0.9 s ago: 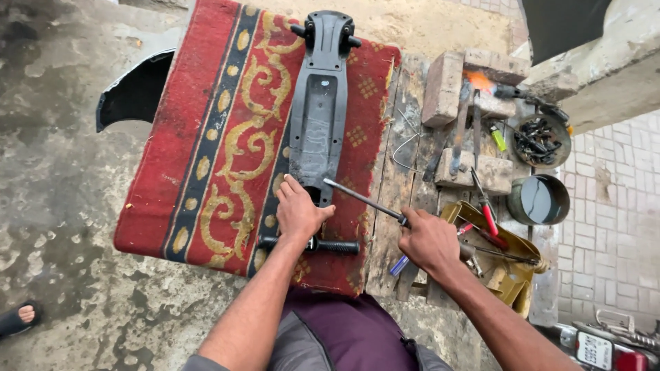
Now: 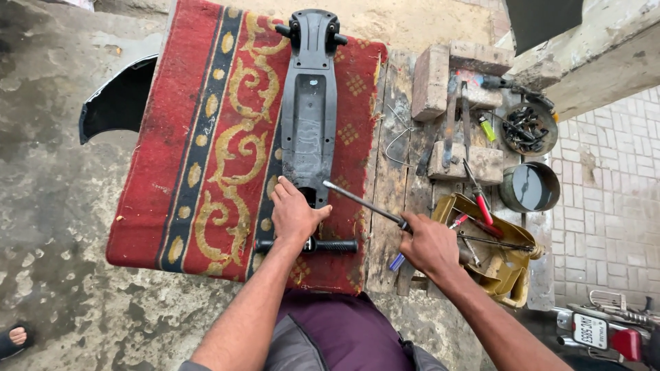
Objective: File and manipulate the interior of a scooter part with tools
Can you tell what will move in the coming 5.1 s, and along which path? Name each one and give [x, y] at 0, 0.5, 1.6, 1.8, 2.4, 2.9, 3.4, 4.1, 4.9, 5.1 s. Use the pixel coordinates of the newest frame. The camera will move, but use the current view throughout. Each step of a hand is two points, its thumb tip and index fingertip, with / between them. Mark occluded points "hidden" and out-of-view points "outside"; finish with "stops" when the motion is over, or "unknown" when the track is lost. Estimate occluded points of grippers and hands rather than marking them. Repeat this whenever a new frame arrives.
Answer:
grey plastic kick scooter: [308, 129] [309, 128] [307, 126] [309, 127] [324, 130] stops
long metal file with wooden handle: [397, 220] [398, 220] [343, 254] [350, 248] [391, 245] [387, 245] [385, 249] [390, 259] [401, 236] [404, 231]
left hand: [334, 211]/[279, 180] [335, 212]/[279, 180] [299, 210]/[278, 176] [300, 208]/[282, 177] [327, 212]/[303, 180] stops
right hand: [402, 236]/[401, 220] [400, 236]/[400, 220] [340, 253]/[333, 260] [350, 249]/[344, 258] [391, 254]/[399, 249] [390, 253]/[395, 253] [387, 254]/[387, 256] [394, 265]/[391, 268] [402, 252]/[405, 233] [408, 250]/[410, 227]

